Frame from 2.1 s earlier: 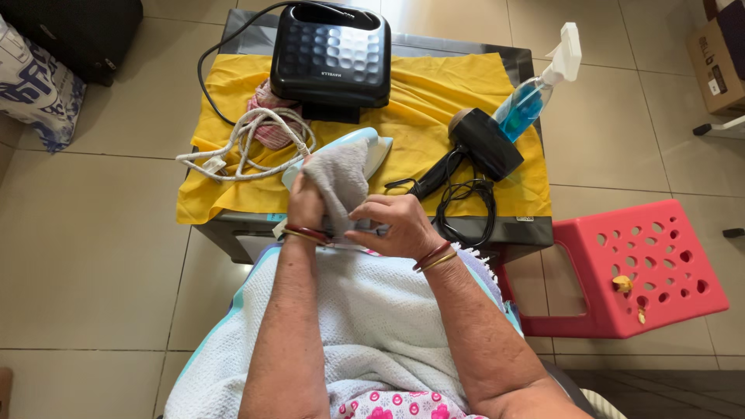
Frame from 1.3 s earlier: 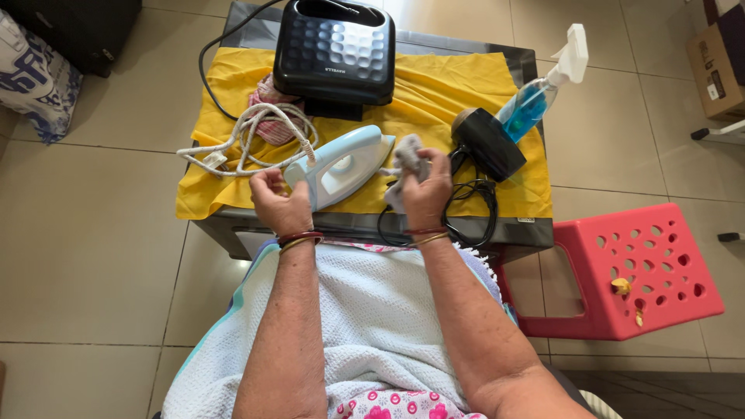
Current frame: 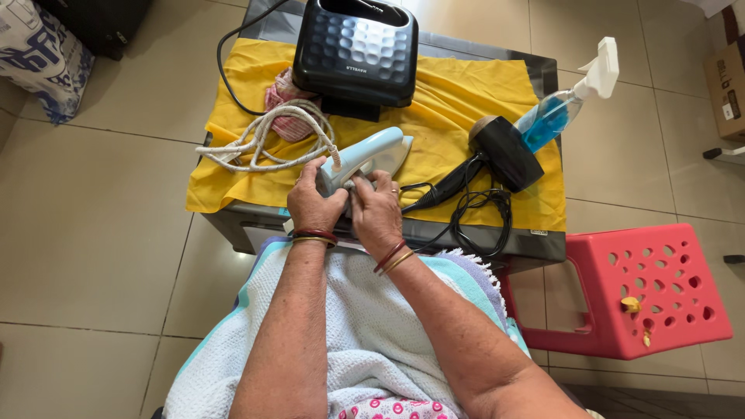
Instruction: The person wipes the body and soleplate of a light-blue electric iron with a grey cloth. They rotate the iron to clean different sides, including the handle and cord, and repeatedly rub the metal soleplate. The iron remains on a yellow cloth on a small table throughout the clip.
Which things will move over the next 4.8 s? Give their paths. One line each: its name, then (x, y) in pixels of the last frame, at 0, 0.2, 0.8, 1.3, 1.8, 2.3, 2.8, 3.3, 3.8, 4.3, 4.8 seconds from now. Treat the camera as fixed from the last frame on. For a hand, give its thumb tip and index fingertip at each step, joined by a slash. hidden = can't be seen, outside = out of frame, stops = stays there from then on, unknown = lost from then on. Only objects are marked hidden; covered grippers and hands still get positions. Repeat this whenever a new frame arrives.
light-blue electric iron: (363, 159) (363, 159) (346, 172) (352, 164) (366, 167) (363, 166) (373, 158) (379, 161) (366, 161) (371, 157) (379, 152)
grey cloth: (359, 190) (363, 201) (354, 144) (359, 137) (409, 152) (396, 144) (338, 175) (337, 188) (323, 195) (317, 183) (327, 145)
left hand: (342, 189)/(323, 157) (342, 189)/(323, 158) (345, 185)/(325, 154) (353, 183)/(327, 152) (356, 183)/(330, 153) (352, 182)/(327, 152) (350, 180)/(329, 154) (346, 195)/(334, 158) (317, 176)/(319, 157) (321, 174)/(325, 157) (298, 171)/(310, 166)
right hand: (359, 194)/(355, 178) (375, 179)/(371, 167) (352, 164)/(336, 148) (362, 170)/(345, 149) (418, 144)/(408, 128) (409, 142)/(401, 123) (349, 190)/(339, 175) (358, 199)/(343, 187) (331, 212)/(313, 195) (324, 202)/(309, 178) (305, 186)/(305, 170)

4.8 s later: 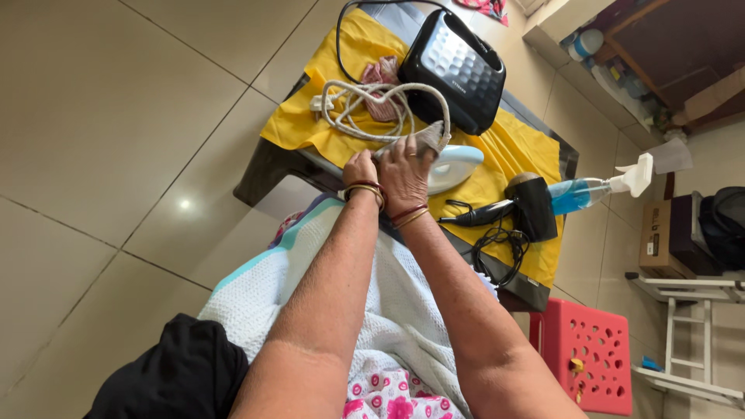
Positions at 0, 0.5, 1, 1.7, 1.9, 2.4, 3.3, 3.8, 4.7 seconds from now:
light-blue electric iron: (442, 168) (442, 163) (434, 168) (449, 173) (448, 177) (438, 177) (457, 161) (454, 173) (457, 180)
grey cloth: (421, 141) (398, 141) (398, 154) (422, 170) (434, 165) (419, 138) (433, 167) (431, 171) (419, 156)
left hand: (366, 150)/(375, 151) (382, 158)/(370, 154) (392, 168)/(376, 140) (414, 174)/(409, 164) (437, 174)/(434, 154) (413, 139)/(418, 124) (433, 168)/(431, 156) (422, 155)/(427, 145) (411, 133)/(422, 132)
right hand: (384, 165)/(389, 152) (389, 165)/(389, 153) (457, 152)/(448, 152) (473, 164)/(461, 163) (465, 163)/(453, 165) (455, 169)/(442, 174) (490, 154)/(473, 150) (484, 164)/(468, 163) (498, 178)/(473, 179)

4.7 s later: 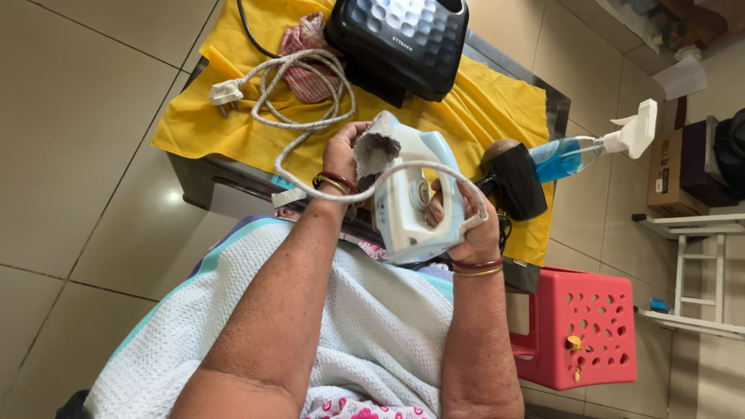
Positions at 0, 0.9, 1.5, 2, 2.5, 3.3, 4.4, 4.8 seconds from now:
light-blue electric iron: (416, 189) (428, 211) (425, 205) (418, 177) (428, 158) (437, 164) (425, 164) (420, 169)
grey cloth: (375, 151) (430, 165) (433, 159) (403, 136) (417, 165) (392, 140) (417, 218) (409, 228)
left hand: (361, 125)/(375, 121) (429, 143)/(425, 138) (455, 175)/(455, 164) (400, 122)/(403, 105) (419, 172)/(422, 152) (388, 137)/(395, 130) (419, 208)/(422, 198) (412, 217)/(419, 203)
right hand: (468, 181)/(436, 186) (452, 205)/(438, 209) (473, 174)/(440, 177) (509, 169)/(431, 171) (492, 157)/(434, 153) (507, 154)/(451, 165) (498, 156)/(439, 168) (430, 191)/(426, 176)

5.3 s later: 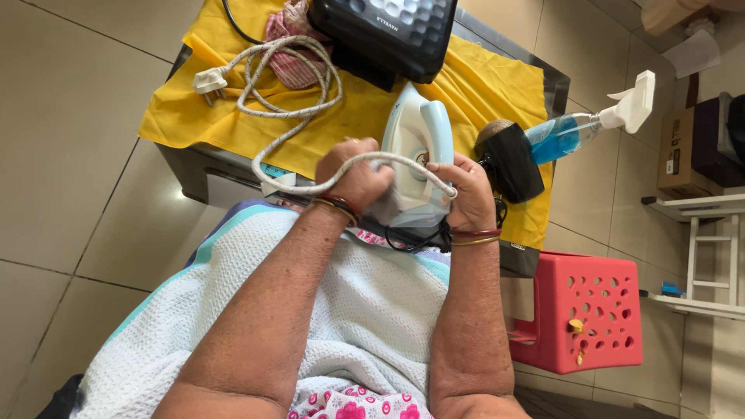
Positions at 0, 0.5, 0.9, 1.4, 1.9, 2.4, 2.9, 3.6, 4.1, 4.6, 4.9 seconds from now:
light-blue electric iron: (419, 157) (403, 158) (379, 141) (382, 150) stops
grey cloth: (382, 200) (389, 141) (362, 126) (370, 126) (367, 139) (404, 176) (365, 156) (421, 156) (418, 142) (417, 178) (418, 162)
left hand: (385, 165)/(377, 160) (384, 146)/(391, 131) (362, 129)/(366, 114) (375, 124)/(372, 114) (359, 154)/(369, 120) (372, 160)/(368, 145) (356, 124)/(347, 116) (354, 150)/(346, 143) (376, 153)/(370, 124) (373, 147)/(363, 140) (368, 127)/(357, 121)
right hand: (435, 166)/(428, 156) (401, 167)/(402, 149) (377, 151)/(390, 126) (414, 150)/(402, 141) (405, 158)/(401, 140) (420, 166)/(417, 158) (408, 169)/(415, 152) (444, 143)/(442, 135) (417, 134)/(421, 129) (412, 158)/(412, 145) (410, 144)/(411, 132)

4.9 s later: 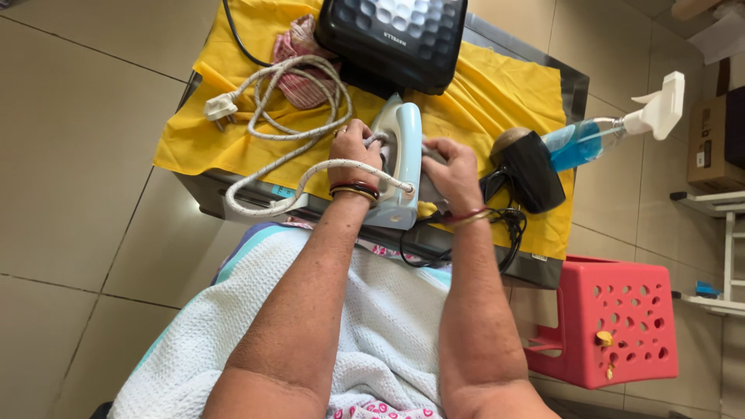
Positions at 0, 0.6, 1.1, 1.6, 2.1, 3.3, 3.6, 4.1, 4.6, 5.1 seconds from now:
grey cloth: (428, 175) (385, 150) (433, 167) (386, 148) (432, 164) (427, 193) (379, 162) (386, 158) (429, 188) (428, 150)
left hand: (378, 141)/(367, 136) (365, 131)/(357, 130) (389, 139)/(383, 134) (368, 126)/(362, 123) (389, 137)/(384, 134) (362, 178)/(361, 164) (358, 172)/(354, 160) (364, 144)/(372, 130) (368, 166)/(373, 157) (384, 178)/(389, 170)
right hand: (420, 157)/(421, 145) (420, 152)/(421, 148) (429, 146)/(433, 144) (423, 148)/(423, 146) (428, 143)/(432, 141) (416, 185)/(424, 178) (417, 185)/(423, 178) (410, 172)/(414, 154) (428, 177)/(419, 164) (423, 154)/(421, 141)

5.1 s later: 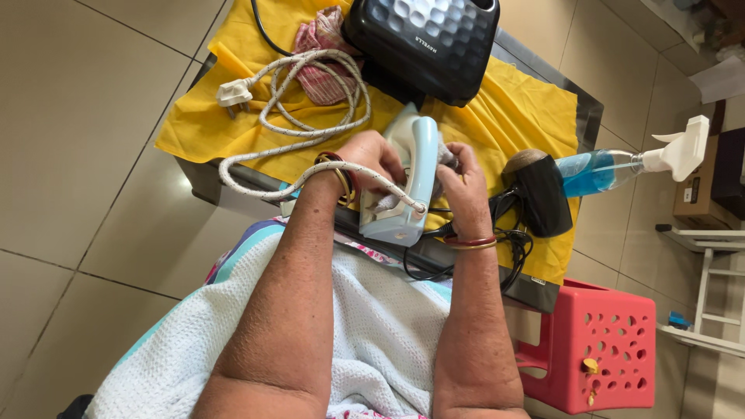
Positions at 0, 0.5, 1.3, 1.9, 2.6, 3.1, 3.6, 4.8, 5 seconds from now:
light-blue electric iron: (407, 177) (409, 166) (388, 167) (381, 169) (374, 169) stops
grey cloth: (442, 163) (434, 162) (402, 181) (407, 196) (406, 192) (399, 195) (393, 200) (410, 192) (414, 198)
left hand: (394, 188)/(400, 180) (428, 168)/(399, 149) (390, 156)/(389, 155) (388, 157)/(375, 137) (382, 154)/(371, 127) stops
right hand: (437, 167)/(436, 153) (425, 170)/(425, 151) (392, 192)/(396, 158) (412, 185)/(393, 162) (417, 187)/(392, 161) (411, 190)/(389, 161) (400, 200)/(383, 163) (414, 212)/(399, 155) (418, 213)/(407, 158)

